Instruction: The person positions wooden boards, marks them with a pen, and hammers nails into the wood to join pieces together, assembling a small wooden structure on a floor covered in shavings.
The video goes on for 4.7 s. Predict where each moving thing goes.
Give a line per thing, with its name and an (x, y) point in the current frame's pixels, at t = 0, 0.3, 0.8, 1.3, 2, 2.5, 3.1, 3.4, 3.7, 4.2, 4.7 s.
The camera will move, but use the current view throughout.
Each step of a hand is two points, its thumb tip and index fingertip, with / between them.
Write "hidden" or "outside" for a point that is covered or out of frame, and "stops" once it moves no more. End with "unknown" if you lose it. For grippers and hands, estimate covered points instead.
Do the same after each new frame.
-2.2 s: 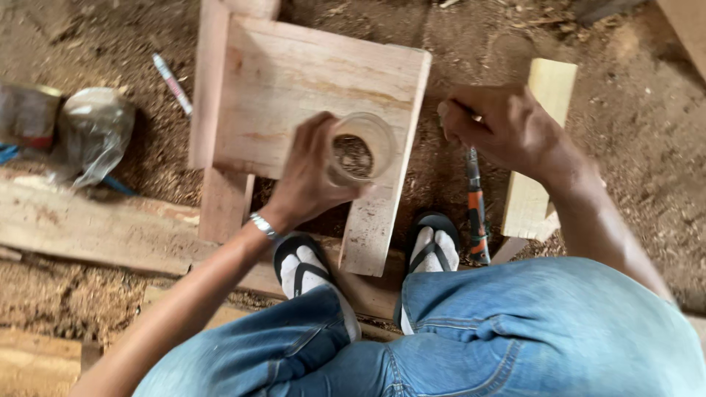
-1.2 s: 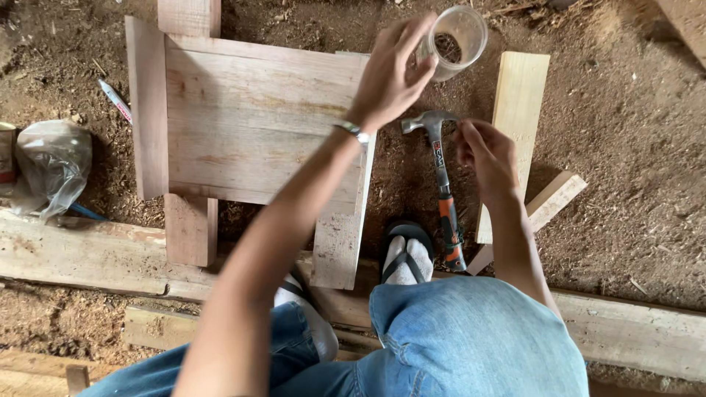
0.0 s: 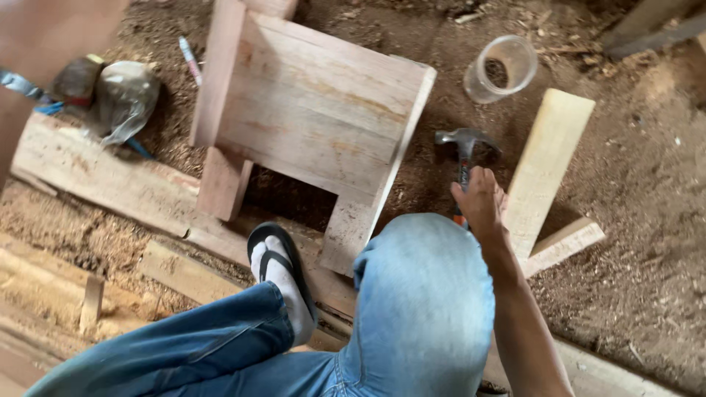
claw hammer with orange and black handle: (466, 171) (481, 171) (479, 169) (339, 52) (370, 95) (406, 144) (409, 131) (413, 135) (410, 127) (401, 148) (398, 147)
wooden panel assembly with side board: (314, 110) (314, 110) (314, 110) (296, 93) (347, 102) (353, 100) (353, 103) (350, 101) (344, 97) (336, 104) (334, 102)
left hand: outside/(139, 25) (78, 79)/(81, 82) (166, 106)/(175, 111) (187, 130)/(194, 134) (193, 92)/(200, 95) (203, 82)/(211, 84) (210, 82)/(216, 87) (201, 82)/(207, 85) (204, 75)/(207, 78) (198, 69)/(199, 70) (203, 68)/(205, 70)
right hand: (453, 186)/(472, 182) (480, 188)/(489, 185) (491, 170)/(498, 181) (361, 62)/(393, 74) (386, 71)/(388, 84) (423, 121)/(422, 137) (418, 120)/(421, 135) (424, 118)/(424, 132) (417, 121)/(420, 136) (401, 130)/(414, 136) (398, 133)/(410, 136)

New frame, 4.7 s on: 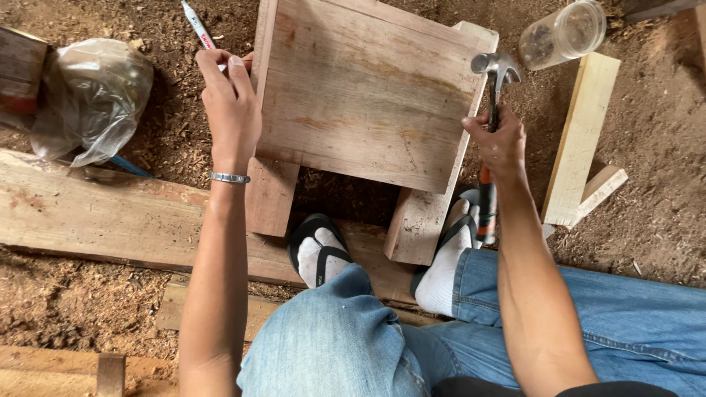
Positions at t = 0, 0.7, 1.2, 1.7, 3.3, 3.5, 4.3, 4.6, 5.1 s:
claw hammer with orange and black handle: (492, 138) (493, 123) (514, 94) outside hidden hidden (631, 10) (633, 53) (637, 20)
wooden panel assembly with side board: (364, 90) (365, 88) (370, 72) (347, 21) hidden hidden (350, 18) (351, 17) (355, 21)
left hand: (233, 57)/(232, 60) (228, 55)/(230, 58) (234, 35)/(230, 39) outside unknown
right hand: (466, 122)/(482, 123) (464, 119)/(481, 126) (484, 104)/(501, 111) outside unknown

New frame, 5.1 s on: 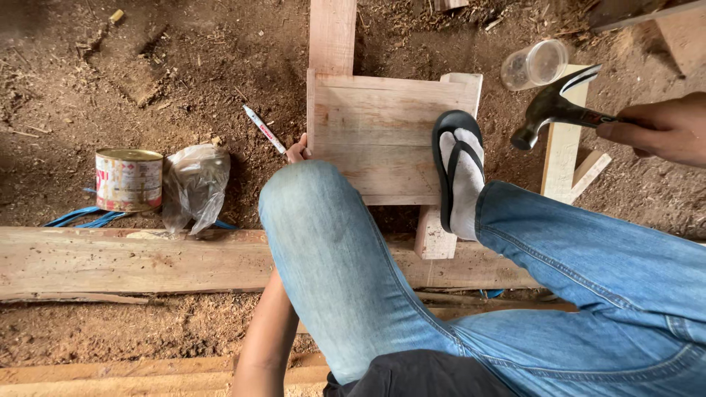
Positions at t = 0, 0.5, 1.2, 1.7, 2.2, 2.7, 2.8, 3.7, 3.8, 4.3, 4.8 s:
claw hammer with orange and black handle: (590, 118) (690, 64) (607, 84) (606, 84) (619, 71) (491, 27) (472, 29) (581, 80) (577, 97) (528, 146) (530, 154)
wooden panel assembly with side board: (381, 138) (388, 129) (385, 132) (389, 134) (380, 143) (384, 133) (383, 138) (386, 137) (399, 135) (404, 138) (406, 142)
left hand: (315, 184)/(312, 175) (320, 190)/(318, 180) (319, 190)/(317, 181) (319, 190)/(318, 181) (313, 163)/(310, 155) (313, 145)/(310, 139) (316, 146)/(311, 141) (317, 145)/(315, 139) (319, 144)/(315, 137) (323, 145)/(321, 137) (322, 147)/(319, 142)
right hand: (600, 134)/(629, 150) outside (624, 104)/(651, 115) (625, 107)/(655, 114) (642, 92)/(676, 94) (520, 43)/(547, 32) (501, 35)/(532, 25) (579, 95)/(599, 107) (573, 106)/(581, 121) (525, 151)/(535, 160) (525, 159)/(535, 171)

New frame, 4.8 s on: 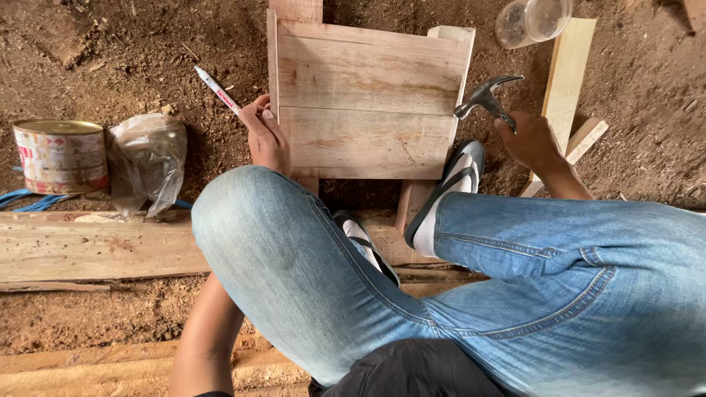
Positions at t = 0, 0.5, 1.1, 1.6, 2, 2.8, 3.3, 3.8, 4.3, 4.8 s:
claw hammer with orange and black handle: (504, 117) (502, 117) (505, 117) (503, 119) (503, 114) (501, 113) (504, 113) (515, 101) (491, 88) (494, 67)
wooden panel assembly with side board: (364, 104) (365, 103) (365, 106) (368, 107) (362, 104) (362, 103) (361, 102) (365, 92) (356, 89) (347, 75)
left hand: (266, 111)/(263, 104) (264, 112)/(266, 112) (267, 111)/(269, 113) (268, 112)/(269, 111) (264, 112)/(266, 112) (264, 107)/(264, 110) (263, 108)/(264, 109) (266, 100)/(264, 90) (263, 97)/(262, 87) (262, 85)/(255, 74)
right hand: (498, 123)/(508, 136) (498, 122)/(509, 135) (499, 121)/(510, 137) (496, 122)/(509, 134) (493, 115)/(506, 124) (494, 116)/(508, 122) (495, 114)/(507, 125) (493, 99)/(505, 100) (492, 93)/(503, 94) (498, 82)/(508, 84)

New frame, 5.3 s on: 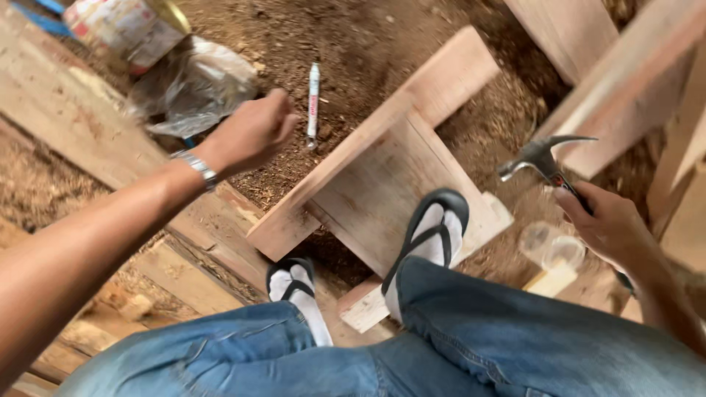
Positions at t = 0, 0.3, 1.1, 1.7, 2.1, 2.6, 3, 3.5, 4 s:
claw hammer with orange and black handle: (566, 187) (479, 84) (367, 61) (383, 56) (351, 67) (378, 101) (379, 94) (368, 73) (362, 68)
left hand: (295, 120)/(283, 120) (299, 110)/(299, 118) (294, 119)/(297, 127) (284, 128)/(290, 134) (268, 128)/(271, 135) (302, 115)/(300, 119) (312, 121)/(312, 127) (311, 126)/(311, 126) (299, 130)/(307, 133)
right hand: (556, 198)/(558, 206) (471, 100)/(479, 118) (358, 72)/(383, 82) (374, 68)/(396, 80) (348, 77)/(362, 85) (386, 107)/(400, 108) (368, 102)/(384, 99) (350, 77)/(375, 75) (348, 78)/(374, 76)

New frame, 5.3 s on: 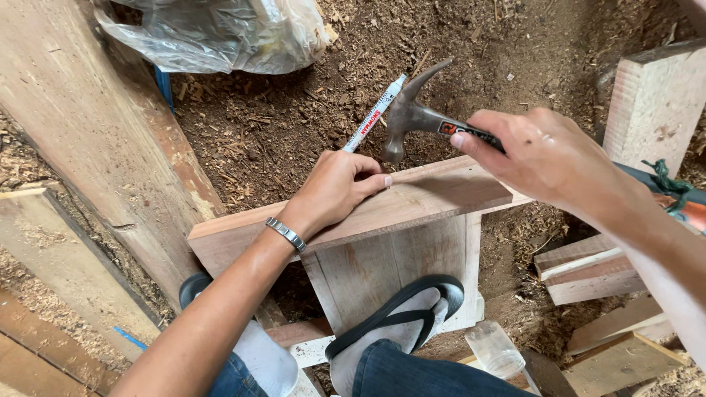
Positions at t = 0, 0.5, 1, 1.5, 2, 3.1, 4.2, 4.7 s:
claw hammer with orange and black handle: (485, 139) (483, 147) (493, 138) (496, 139) (505, 137) (513, 138) (692, 137) (613, 167)
left hand: (389, 181)/(381, 183) (387, 181)/(386, 177) (390, 186)/(388, 180) (393, 186)/(389, 182) (396, 187)/(392, 183) (398, 185)/(396, 180) (469, 255)/(417, 210) (414, 221)/(421, 218)
right hand: (461, 140)/(484, 147) (456, 146)/(478, 151) (461, 140)/(479, 137) (456, 145)/(472, 145) (457, 144)/(475, 137) (469, 139)/(489, 137) (643, 148)/(680, 150) (570, 174)/(601, 153)

